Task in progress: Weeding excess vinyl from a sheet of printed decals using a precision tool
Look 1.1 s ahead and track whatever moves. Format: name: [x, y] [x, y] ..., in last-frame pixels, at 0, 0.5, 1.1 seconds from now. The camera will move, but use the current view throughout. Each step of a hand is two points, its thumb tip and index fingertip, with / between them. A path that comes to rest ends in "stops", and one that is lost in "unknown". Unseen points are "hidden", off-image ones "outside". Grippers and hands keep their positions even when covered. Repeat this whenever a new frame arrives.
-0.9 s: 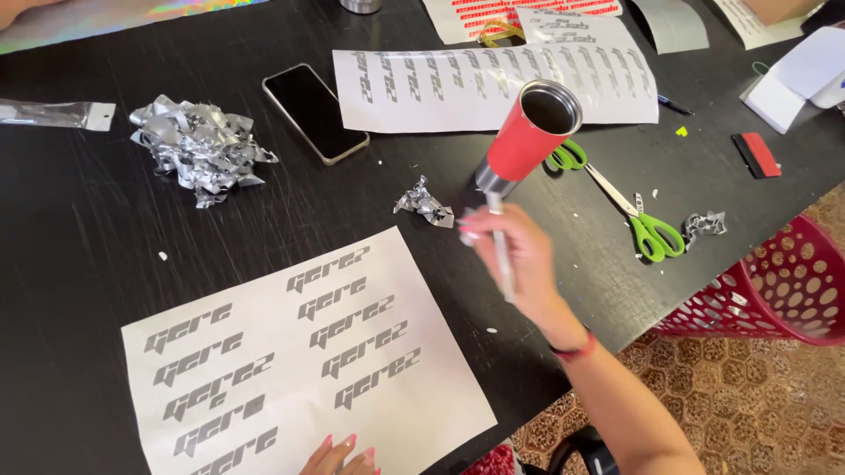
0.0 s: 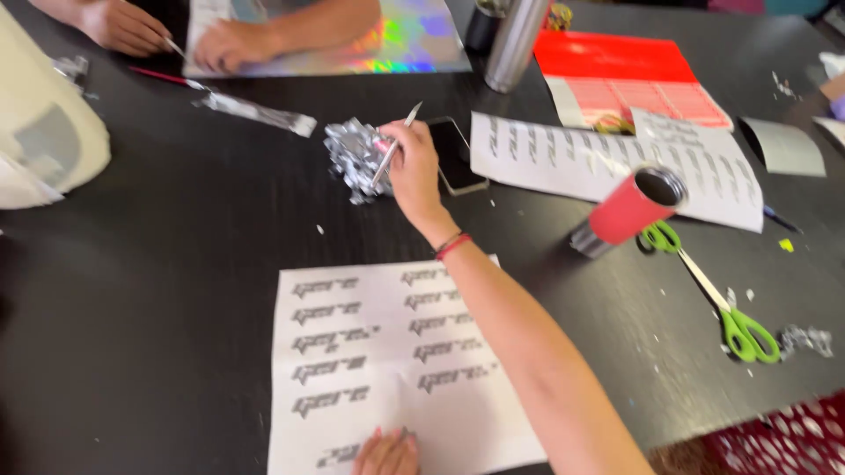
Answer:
silver precision weeding tool: [396, 144] [417, 160] outside
white sheet with two columns of gray decals: [389, 376] [397, 374] [421, 411]
left hand: [413, 438]/[413, 444] [406, 440]/[414, 447] outside/[441, 462]
right hand: [394, 154]/[381, 138] [400, 158]/[400, 142] [564, 451]/[591, 433]

